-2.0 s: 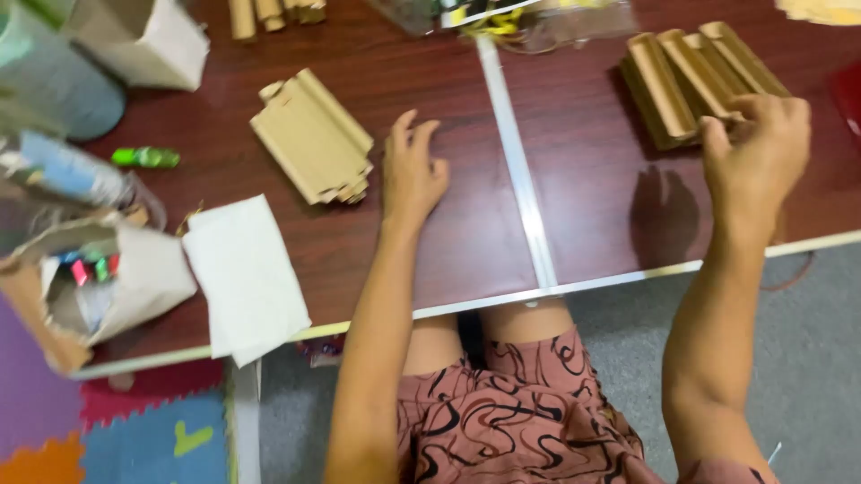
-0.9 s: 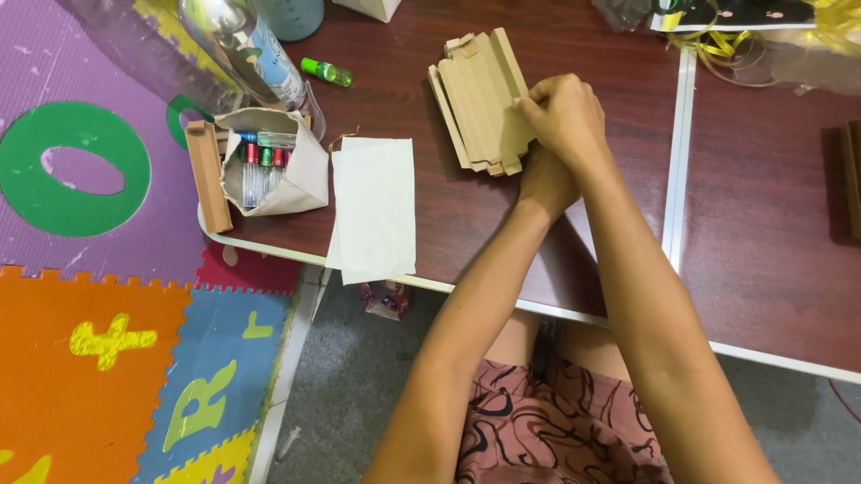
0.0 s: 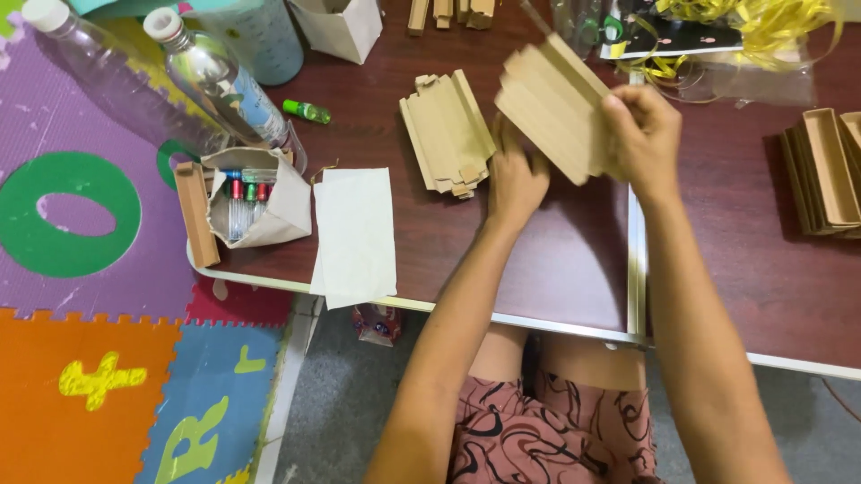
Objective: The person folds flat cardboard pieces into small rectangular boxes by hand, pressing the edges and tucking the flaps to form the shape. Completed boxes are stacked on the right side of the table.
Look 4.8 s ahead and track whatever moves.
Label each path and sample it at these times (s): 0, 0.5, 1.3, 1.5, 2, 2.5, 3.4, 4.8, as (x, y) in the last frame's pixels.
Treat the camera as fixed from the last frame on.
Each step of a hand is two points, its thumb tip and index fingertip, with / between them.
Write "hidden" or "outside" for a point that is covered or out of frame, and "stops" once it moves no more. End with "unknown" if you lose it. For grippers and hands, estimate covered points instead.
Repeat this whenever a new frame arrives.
brown cardboard box blank: (558, 110) (594, 174) (583, 165) (589, 162) (600, 156) (586, 156) (583, 148) (586, 148)
left hand: (533, 149)/(509, 109) (552, 179)/(566, 156) (525, 159)/(532, 137) (525, 155)/(531, 137) (533, 160)/(542, 151) (552, 175)/(564, 160) (561, 176)/(568, 170) (566, 172)/(559, 146)
right hand: (609, 99)/(606, 103) (615, 161)/(619, 141) (600, 176)/(603, 158) (606, 175)/(611, 156) (590, 174)/(597, 149) (581, 184)/(578, 160) (584, 170)/(587, 166) (595, 168)/(600, 159)

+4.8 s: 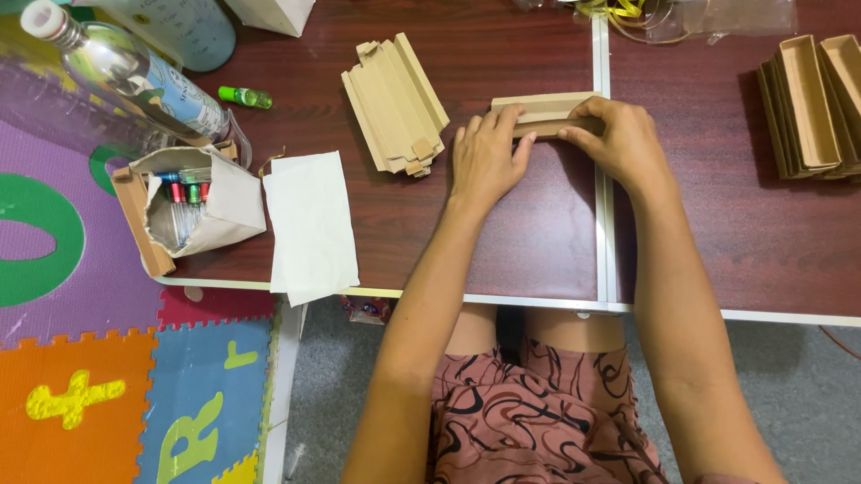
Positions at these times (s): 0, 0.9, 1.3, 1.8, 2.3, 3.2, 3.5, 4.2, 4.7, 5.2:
brown cardboard box blank: (546, 114) (544, 100) (547, 97) (545, 95) (546, 117) (551, 121) (554, 119) (555, 127) (550, 139) (552, 141)
left hand: (532, 140)/(521, 111) (525, 143)/(530, 119) (540, 147)/(535, 115) (541, 145)/(531, 109) (523, 148)/(529, 140) (519, 153)/(521, 142) (511, 147)/(525, 142) (527, 143)/(512, 83) (527, 140)/(504, 93) (496, 139)/(508, 140)
right hand: (562, 133)/(567, 122) (562, 121)/(574, 86) (544, 131)/(550, 102) (543, 133)/(550, 100) (556, 141)/(567, 104) (562, 121)/(572, 121) (569, 136)/(591, 64) (571, 132)/(593, 74) (572, 133)/(580, 127) (584, 132)/(592, 131)

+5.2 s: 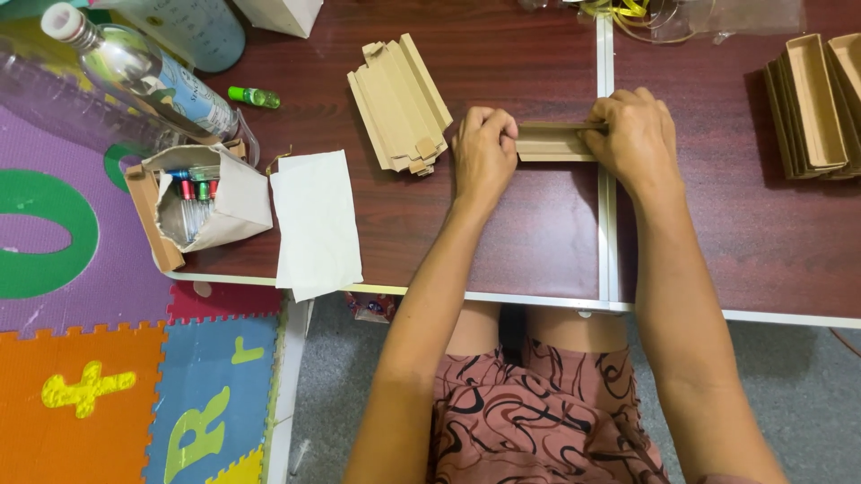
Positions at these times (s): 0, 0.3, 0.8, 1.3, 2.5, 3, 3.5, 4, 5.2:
brown cardboard box blank: (557, 141) (555, 140) (556, 142) (551, 149) (554, 124) (554, 124) (550, 129) (548, 119) (551, 117)
left hand: (501, 140)/(513, 140) (504, 135)/(515, 131) (534, 140)/(539, 112) (538, 153)/(539, 145) (553, 167)/(534, 119) (559, 168)/(535, 108) (562, 164)/(549, 128) (560, 161)/(541, 141) (545, 152)/(541, 114)
right hand: (590, 133)/(598, 132) (589, 131)/(588, 117) (568, 121)/(573, 125) (563, 158)/(564, 144) (552, 143)/(570, 113) (572, 123)/(569, 112) (578, 123)/(578, 111) (576, 109)/(571, 112) (545, 151)/(552, 118)

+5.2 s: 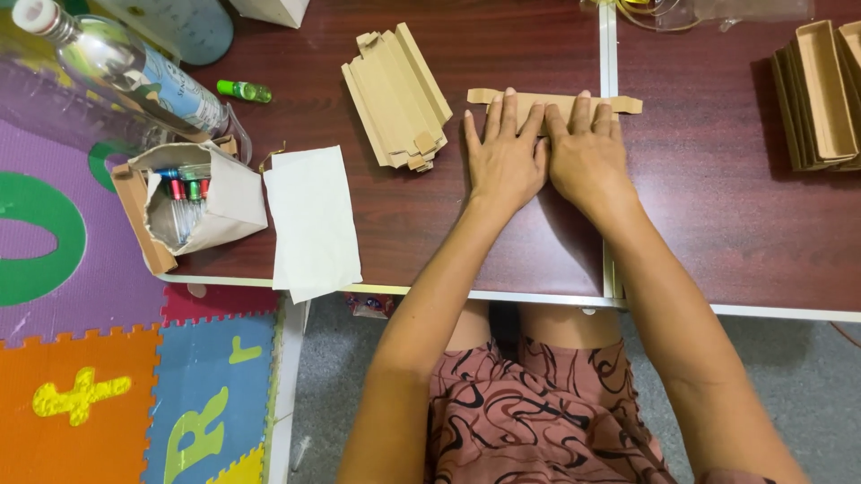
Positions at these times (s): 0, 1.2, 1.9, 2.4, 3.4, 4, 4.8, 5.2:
brown cardboard box blank: (552, 109) (555, 122) (552, 130) (548, 123) (548, 116) (546, 108) (551, 135) (556, 139)
left hand: (546, 145)/(540, 106) (531, 148)/(538, 129) (534, 154)/(540, 142) (533, 144)/(535, 114) (554, 157)/(539, 114) (535, 145)/(532, 108) (540, 145)/(548, 144) (547, 154)/(549, 147)
right hand: (545, 143)/(552, 110) (590, 121)/(584, 110) (581, 120)/(563, 118) (566, 136)/(564, 131) (561, 120)/(550, 117) (565, 127)/(565, 111) (572, 136)/(572, 122) (571, 144)/(574, 132)

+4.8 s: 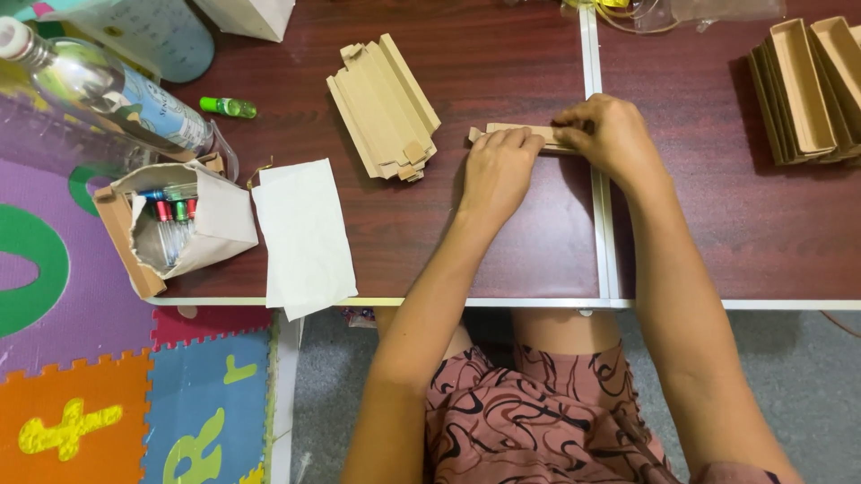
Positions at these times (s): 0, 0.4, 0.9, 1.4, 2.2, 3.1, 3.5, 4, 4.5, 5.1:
brown cardboard box blank: (541, 137) (545, 141) (541, 133) (538, 145) (533, 174) (532, 183) (533, 190) stops
left hand: (530, 148)/(538, 147) (537, 157)/(539, 149) (527, 147)/(523, 131) (550, 164)/(539, 131) (532, 153)/(531, 119) (529, 154)/(528, 126) (529, 152)/(525, 126) (529, 156)/(515, 136) (531, 169)/(522, 141) (533, 166)/(530, 116)
right hand: (561, 138)/(561, 124) (561, 145)/(563, 133) (559, 121)/(562, 113) (548, 123)/(557, 92) (548, 147)/(545, 116) (545, 143)/(546, 116) (546, 144)/(545, 114) (543, 147)/(541, 124) (550, 129)/(543, 125) (544, 136)/(546, 137)

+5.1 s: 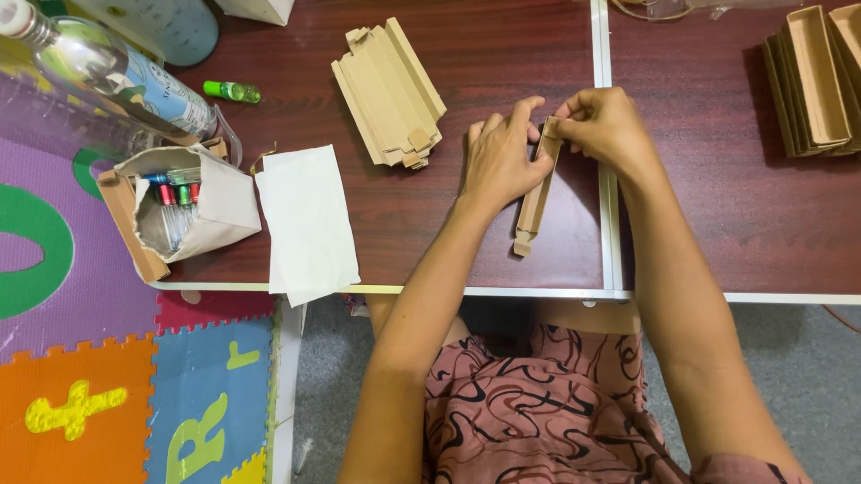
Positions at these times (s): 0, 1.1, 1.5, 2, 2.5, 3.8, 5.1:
brown cardboard box blank: (538, 184) (557, 184) (567, 185) (585, 181) (596, 101) (546, 151) (538, 176)
left hand: (543, 155)/(541, 103) (540, 142)/(550, 113) (542, 142)/(549, 111) (539, 133)/(543, 124) (544, 139)/(538, 101) (535, 133)/(529, 95) (533, 134)/(533, 117)
right hand: (555, 124)/(557, 125) (566, 124)/(559, 123) (571, 129)/(558, 125) (551, 151)/(566, 123) (553, 130)/(552, 107) (550, 164)/(551, 96) (549, 138)/(545, 120)

